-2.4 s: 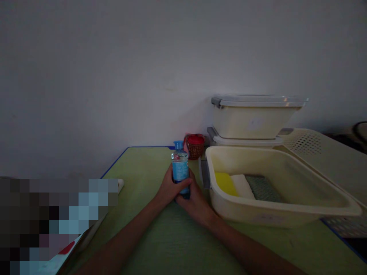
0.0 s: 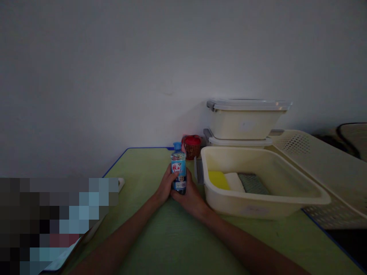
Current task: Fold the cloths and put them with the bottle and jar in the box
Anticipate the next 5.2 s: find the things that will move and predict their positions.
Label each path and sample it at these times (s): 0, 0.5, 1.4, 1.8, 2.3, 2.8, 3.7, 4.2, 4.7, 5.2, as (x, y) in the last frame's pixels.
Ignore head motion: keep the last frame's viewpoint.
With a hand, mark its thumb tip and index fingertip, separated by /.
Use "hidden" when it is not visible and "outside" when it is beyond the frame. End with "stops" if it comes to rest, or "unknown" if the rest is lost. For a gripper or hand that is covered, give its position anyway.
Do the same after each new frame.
clear bottle with blue cap and label: (178, 169) (172, 177) (237, 144) (241, 173) (241, 184) (240, 183) (240, 184) (239, 184) (242, 182) (242, 182)
left hand: (179, 170)/(180, 166) (167, 160)/(169, 164) (236, 145)/(213, 125) (236, 180)/(231, 165) (221, 180)/(225, 178) (217, 174)/(218, 183) (215, 176)/(217, 185) (218, 175)/(222, 183) (226, 161)/(227, 160) (230, 106)/(219, 98)
right hand: (172, 190)/(178, 167) (171, 198)/(172, 174) (254, 166)/(236, 144) (261, 188)/(244, 175) (259, 196)/(244, 186) (253, 195)/(242, 184) (255, 197)/(237, 182) (254, 198)/(236, 180) (261, 159)/(253, 156) (283, 104)/(282, 100)

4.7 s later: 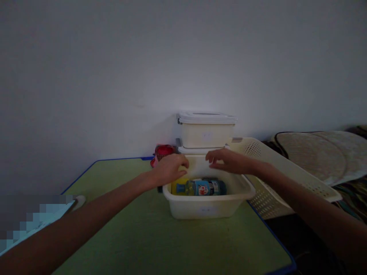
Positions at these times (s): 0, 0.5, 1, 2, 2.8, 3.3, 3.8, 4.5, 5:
cream plastic storage box: (205, 192) (205, 192) (205, 192) (205, 192) (205, 192) (205, 192) (205, 192) (204, 205) (204, 205)
white box lid with grey handle: (206, 116) (207, 116) (208, 115) (204, 110) (204, 160) (203, 170) (204, 172) stops
left hand: (185, 169)/(187, 168) (190, 120)/(182, 112) (190, 119)/(184, 112) (167, 124)/(150, 114) (165, 179)/(161, 163) (163, 184)/(162, 171) (163, 184)/(164, 173) (173, 184)/(159, 160) (174, 185)/(155, 156)
right hand: (211, 165)/(207, 163) (230, 119)/(231, 115) (226, 118)/(231, 113) (245, 122)/(246, 118) (250, 182)/(251, 164) (248, 189)/(245, 177) (250, 190)/(246, 180) (247, 186)/(252, 172) (246, 188)/(252, 175)

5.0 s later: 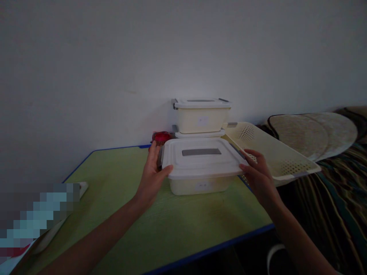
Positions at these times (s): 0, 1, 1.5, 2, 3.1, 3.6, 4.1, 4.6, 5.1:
cream plastic storage box: (201, 183) (202, 183) (202, 183) (202, 183) (210, 179) stops
cream storage box with white lid and grey latches: (202, 116) (202, 116) (202, 116) (202, 116) (202, 115) (202, 116) (205, 115) (215, 126) (218, 135)
left hand: (173, 165)/(153, 140) (173, 165)/(151, 139) (175, 166)/(156, 135) (174, 165)/(162, 135) (188, 131)/(184, 122) (185, 128)/(181, 123) (184, 130)/(182, 123) (188, 146)/(183, 135) (188, 156)/(183, 142)

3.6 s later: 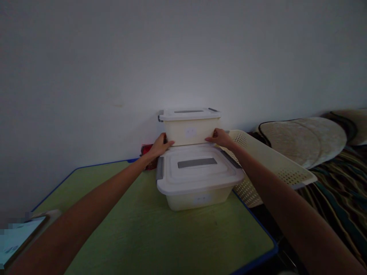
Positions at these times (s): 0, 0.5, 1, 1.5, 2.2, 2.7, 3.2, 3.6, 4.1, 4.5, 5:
cream plastic storage box: (200, 198) (200, 198) (200, 198) (200, 198) (198, 198) (198, 198) (198, 203) (199, 178) (195, 153) (196, 144) (196, 135)
white box lid with grey handle: (198, 166) (198, 166) (198, 166) (198, 166) (198, 177) (198, 176) (199, 174) (200, 145) (197, 125) (197, 120) (198, 112)
cream storage box with white lid and grey latches: (190, 127) (192, 126) (200, 142) (203, 153) (202, 152) (203, 152) (202, 150) (203, 109) (198, 88) (200, 86) (194, 84)
left hand: (174, 140)/(170, 135) (172, 142)/(170, 134) (173, 161)/(170, 148) (172, 174)/(168, 157) (177, 194)/(161, 164) (176, 188)/(164, 161) (176, 189)/(162, 159) (171, 160)/(157, 133) (173, 134)/(161, 117) (177, 127)/(166, 113) (178, 118)/(168, 113)
right hand: (205, 139)/(209, 134) (209, 140)/(213, 135) (221, 159)/(225, 151) (226, 170)/(227, 160) (228, 176)/(231, 160) (228, 178)/(230, 162) (234, 177)/(235, 159) (240, 145)/(238, 132) (228, 121)/(232, 116) (226, 116)/(232, 113) (223, 107)/(227, 110)

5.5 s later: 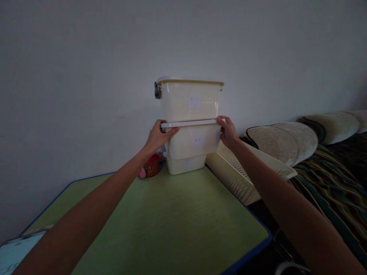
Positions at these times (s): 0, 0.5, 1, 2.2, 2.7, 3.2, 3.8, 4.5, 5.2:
cream plastic storage box: (193, 141) (192, 140) (189, 141) (187, 139) stops
white box lid with grey handle: (193, 122) (192, 123) (189, 126) (187, 126) (187, 125) stops
cream storage box with white lid and grey latches: (191, 99) (190, 100) (190, 105) (187, 107) (185, 106) (186, 100) (194, 103) (201, 150) (192, 177)
left hand: (177, 128)/(168, 123) (177, 128)/(167, 123) (177, 131)/(167, 123) (174, 130)/(165, 123) (172, 122)/(166, 119) (172, 115)/(170, 115) (173, 125)/(170, 117) (173, 179)/(164, 161) (170, 203)/(164, 189)
right hand: (216, 117)/(219, 119) (214, 117)/(217, 118) (211, 121)/(214, 120) (206, 121)/(208, 120) (205, 121)/(206, 120) (201, 114)/(204, 113) (217, 121)/(229, 114) (218, 177)/(227, 154) (206, 201)/(214, 177)

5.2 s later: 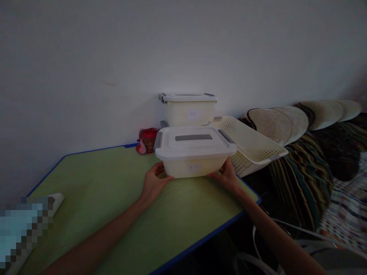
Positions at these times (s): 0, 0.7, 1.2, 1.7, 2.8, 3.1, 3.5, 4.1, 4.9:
left hand: (173, 175)/(167, 163) (173, 176)/(166, 166) (173, 179)/(165, 163) (159, 144)/(157, 140) (170, 146)/(162, 133) (165, 146)/(163, 134) (164, 146)/(163, 134) (156, 147)/(161, 145) (156, 149)/(160, 137)
right hand: (207, 173)/(215, 154) (206, 176)/(214, 157) (220, 168)/(219, 162) (228, 133)/(220, 132) unknown

